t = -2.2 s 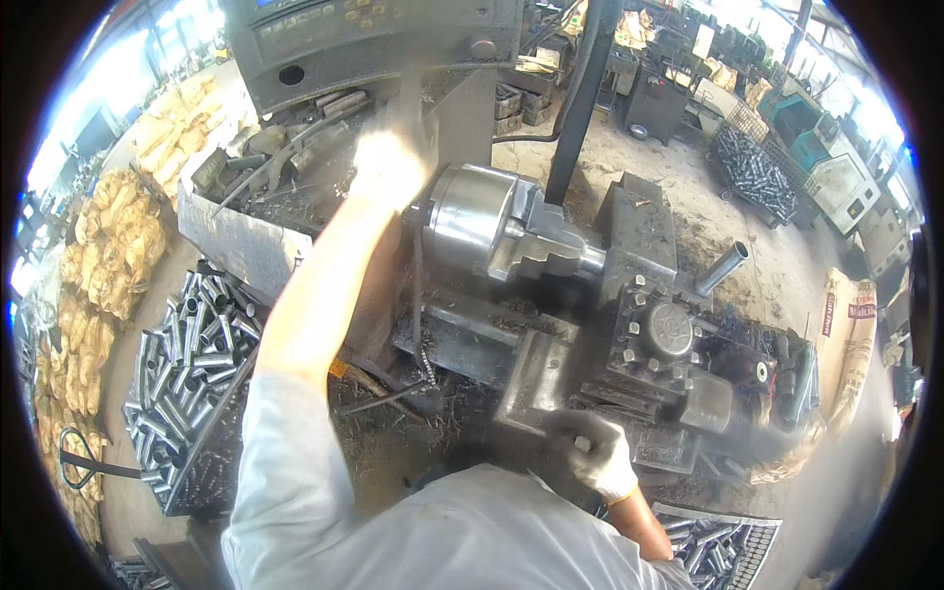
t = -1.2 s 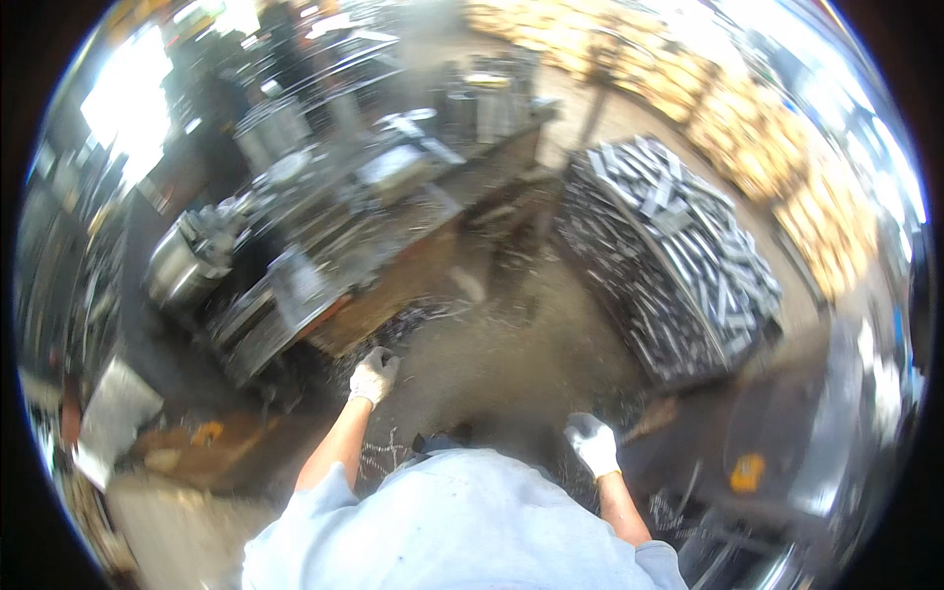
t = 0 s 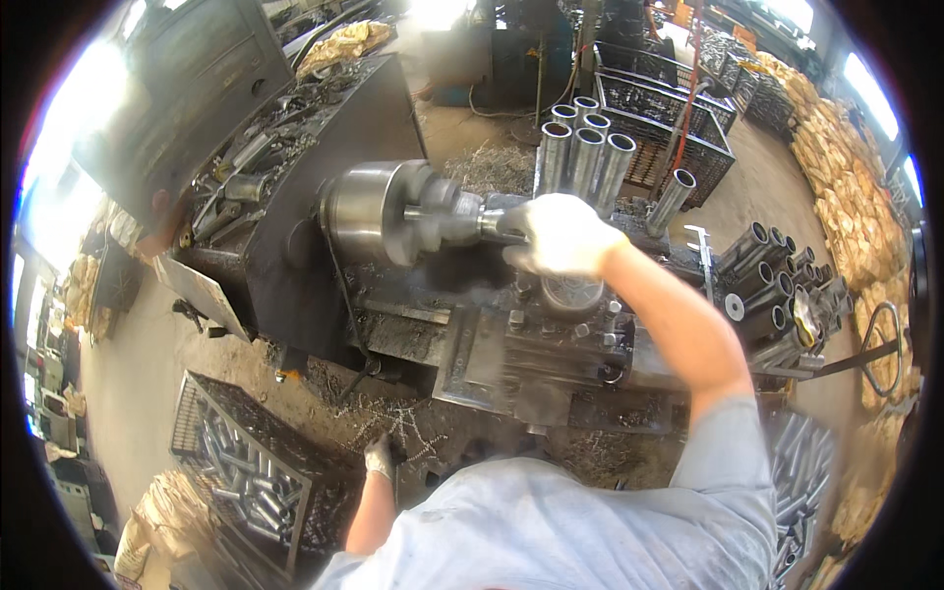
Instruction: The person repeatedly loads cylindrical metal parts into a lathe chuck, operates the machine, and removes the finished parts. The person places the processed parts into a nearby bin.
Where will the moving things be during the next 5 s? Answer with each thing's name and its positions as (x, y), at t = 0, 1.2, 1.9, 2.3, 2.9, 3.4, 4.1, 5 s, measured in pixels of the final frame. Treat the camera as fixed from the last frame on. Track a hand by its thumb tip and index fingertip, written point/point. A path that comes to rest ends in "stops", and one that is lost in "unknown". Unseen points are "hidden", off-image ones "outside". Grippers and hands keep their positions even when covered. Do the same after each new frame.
shiny steel tube: (494, 224) (500, 225) (500, 229) (543, 211) (456, 377) (560, 394) stops
shiny steel tube: (612, 174) (612, 174) (612, 174) (612, 174) (612, 174) (612, 174) (617, 171) (443, 338)
curved metal half sleeve: hidden hidden hidden (546, 218) (455, 381) (425, 386) (384, 365) (431, 334)
curved metal half sleeve: hidden hidden hidden (542, 205) (461, 388) (472, 367) (472, 367) (451, 332)
left hand: (387, 434)/(389, 437) (402, 460)/(406, 465) (380, 369)/(368, 356) (397, 193)/(384, 169) (464, 357)/(469, 352) (408, 351)/(439, 360) (378, 362)/(402, 319) (406, 313)/(448, 304)
right hand: (521, 255)/(519, 234) (513, 231)/(512, 239) (514, 255)/(521, 246) (586, 220)/(587, 205) (458, 435)/(473, 425) (538, 402)/(548, 383) (613, 158)/(635, 155) (417, 360)/(453, 342)

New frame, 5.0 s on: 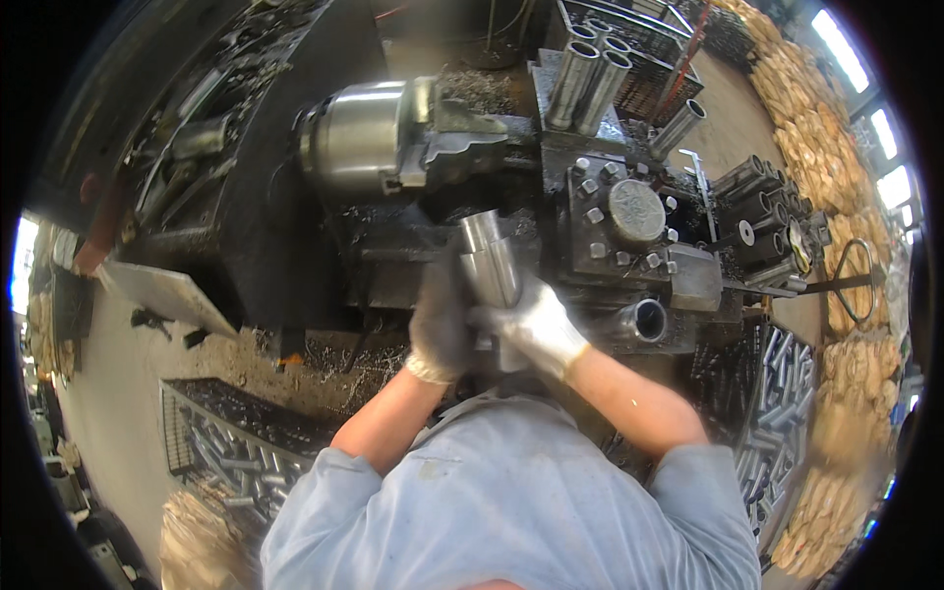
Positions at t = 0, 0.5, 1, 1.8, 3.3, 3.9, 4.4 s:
shiny steel tube: (627, 323) (627, 323) (627, 323) (627, 323) outside outside outside
shiny steel tube: (494, 283) (543, 140) (526, 153) (520, 150) hidden hidden hidden
curved metal half sleeve: (475, 280) (547, 150) hidden hidden hidden hidden hidden
curved metal half sleeve: (496, 274) (544, 137) hidden hidden hidden hidden hidden
left hand: (449, 261)/(485, 242) (397, 311)/(394, 298) (265, 386)/(284, 386) (152, 148)/(124, 124) outside outside outside
right hand: (469, 315)/(491, 285) (584, 159)/(571, 124) (563, 181)/(573, 168) (710, 282)/(718, 259) outside outside outside

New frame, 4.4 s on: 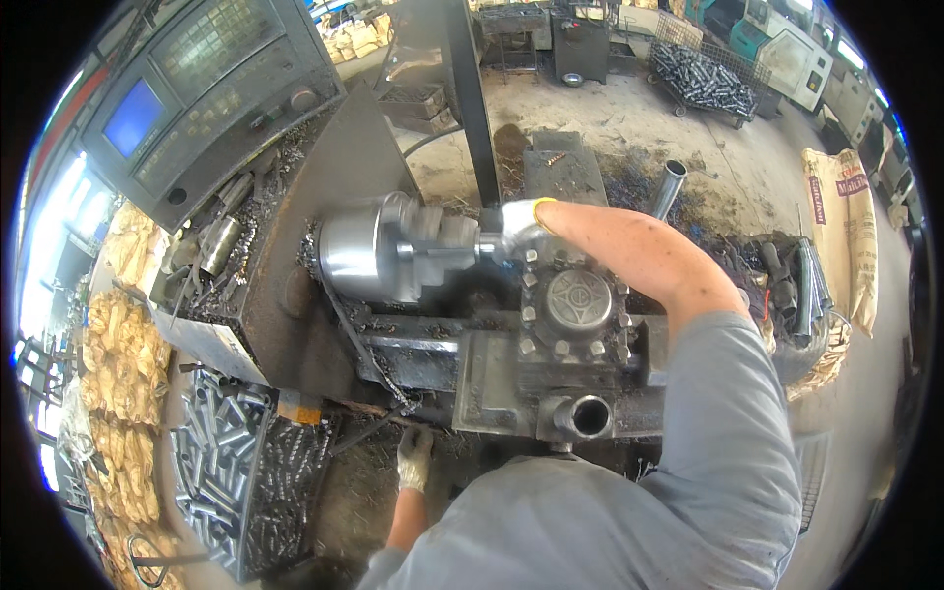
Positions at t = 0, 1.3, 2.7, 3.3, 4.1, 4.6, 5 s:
shiny steel tube: (577, 417) (577, 417) (499, 447) (420, 355) (505, 240) (469, 246) (477, 248)
curved metal half sleeve: hidden (515, 257) (460, 448) (421, 346) hidden hidden hidden
curved metal half sleeve: hidden (520, 237) (481, 400) (438, 337) hidden hidden hidden
left hand: (427, 436)/(428, 433) (432, 282)/(397, 242) (449, 402)/(479, 412) (391, 313)/(430, 304) (300, 435)/(317, 428) (305, 428)/(317, 427) (270, 309)/(258, 285)
right hand: (494, 253)/(500, 249) (562, 279)/(565, 220) (506, 462)/(493, 428) (409, 370)/(446, 337) (518, 270)/(535, 248) (510, 243)/(488, 198) (561, 338)/(551, 302)

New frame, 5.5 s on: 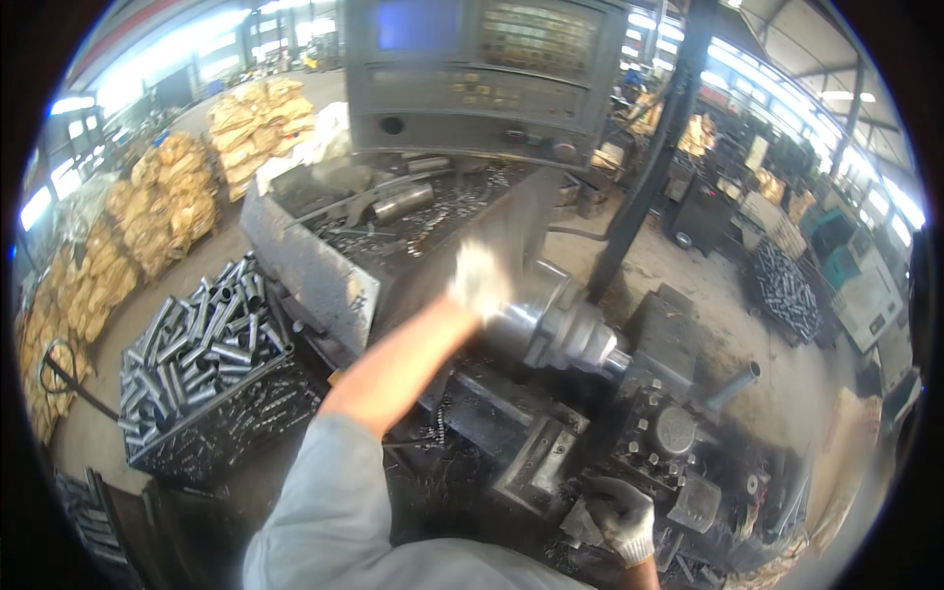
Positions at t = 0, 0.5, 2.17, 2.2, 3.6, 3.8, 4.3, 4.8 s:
left hand: (535, 252)/(525, 212) outside (157, 454)/(146, 444) (155, 451)/(142, 436) unknown
right hand: (592, 504)/(593, 487) (352, 549)/(346, 542) (152, 415)/(163, 414) (149, 422)/(160, 424) unknown

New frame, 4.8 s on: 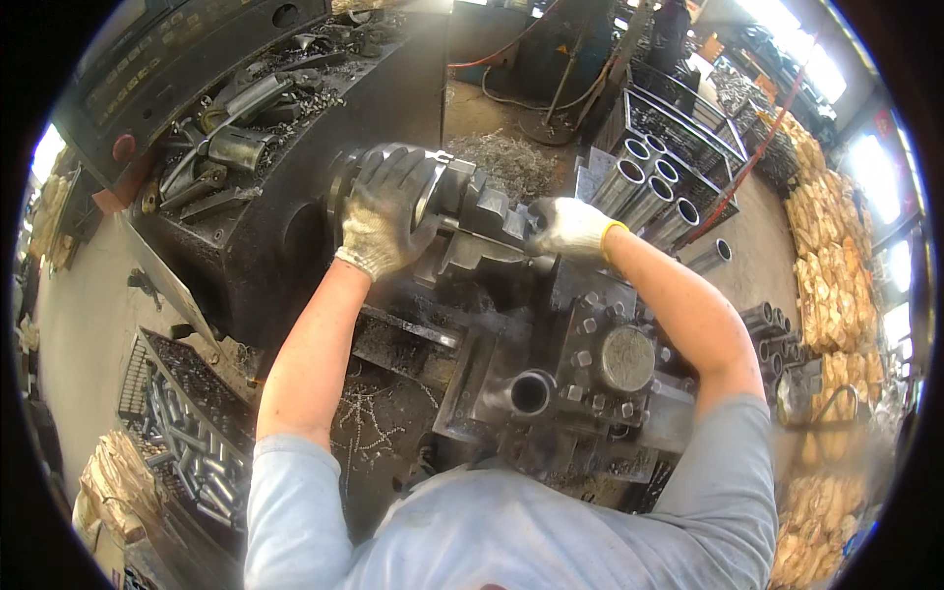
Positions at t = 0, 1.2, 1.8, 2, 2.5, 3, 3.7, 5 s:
shiny steel tube: (528, 233) (447, 417) (469, 467) (594, 444) (584, 456) stops
shiny steel tube: (519, 395) (519, 395) (519, 395) (519, 395) (437, 377) (383, 398) (560, 251) (541, 256)
curved metal half sleeve: hidden (452, 412) (413, 429) (457, 386) (410, 375) (372, 385) (565, 259) hidden
curved metal half sleeve: hidden (476, 398) (454, 408) (454, 408) (454, 408) (468, 399) (567, 245) hidden
left hand: (424, 213)/(434, 158) (473, 430)/(468, 349) (411, 395)/(427, 399) (483, 412)/(464, 350) (400, 327)/(428, 317) (353, 337)/(404, 354) (360, 378)/(369, 362) (202, 267)/(181, 240)
right hand: (539, 222)/(540, 203) (463, 472)/(488, 416) (455, 493)/(461, 469) (571, 436)/(596, 426) (553, 457)/(574, 453) (458, 416)/(469, 410) (591, 277)/(593, 247) (716, 376)/(727, 353)

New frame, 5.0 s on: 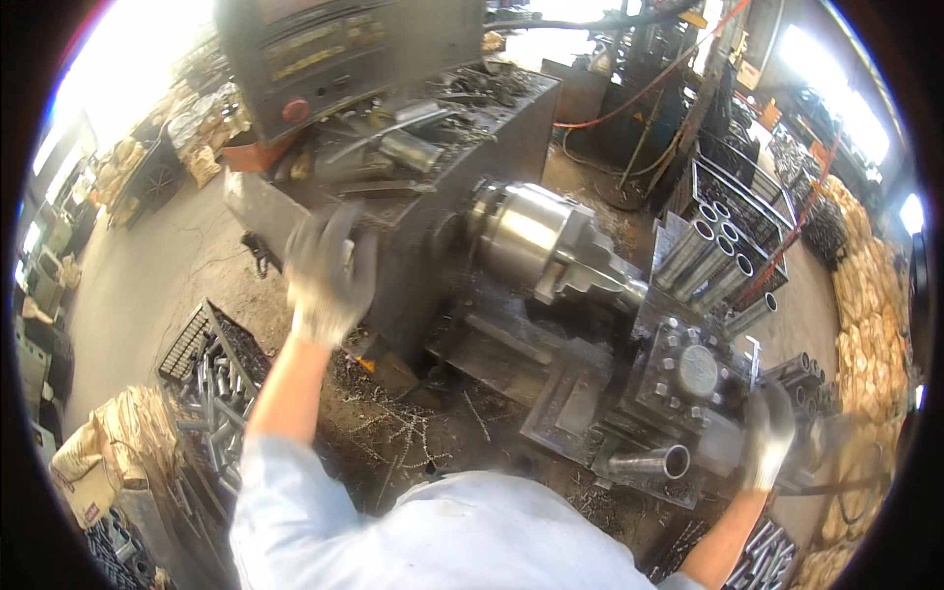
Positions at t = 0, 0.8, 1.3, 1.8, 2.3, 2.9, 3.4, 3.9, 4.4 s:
shiny steel tube: (647, 463) (650, 458) (379, 548) outside hidden hidden hidden hidden hidden
left hand: (359, 238)/(348, 207) (446, 515)/(439, 505) outside outside outside unknown
right hand: (761, 397)/(770, 381) (644, 470)/(655, 449) (393, 554)/(395, 536) outside unknown

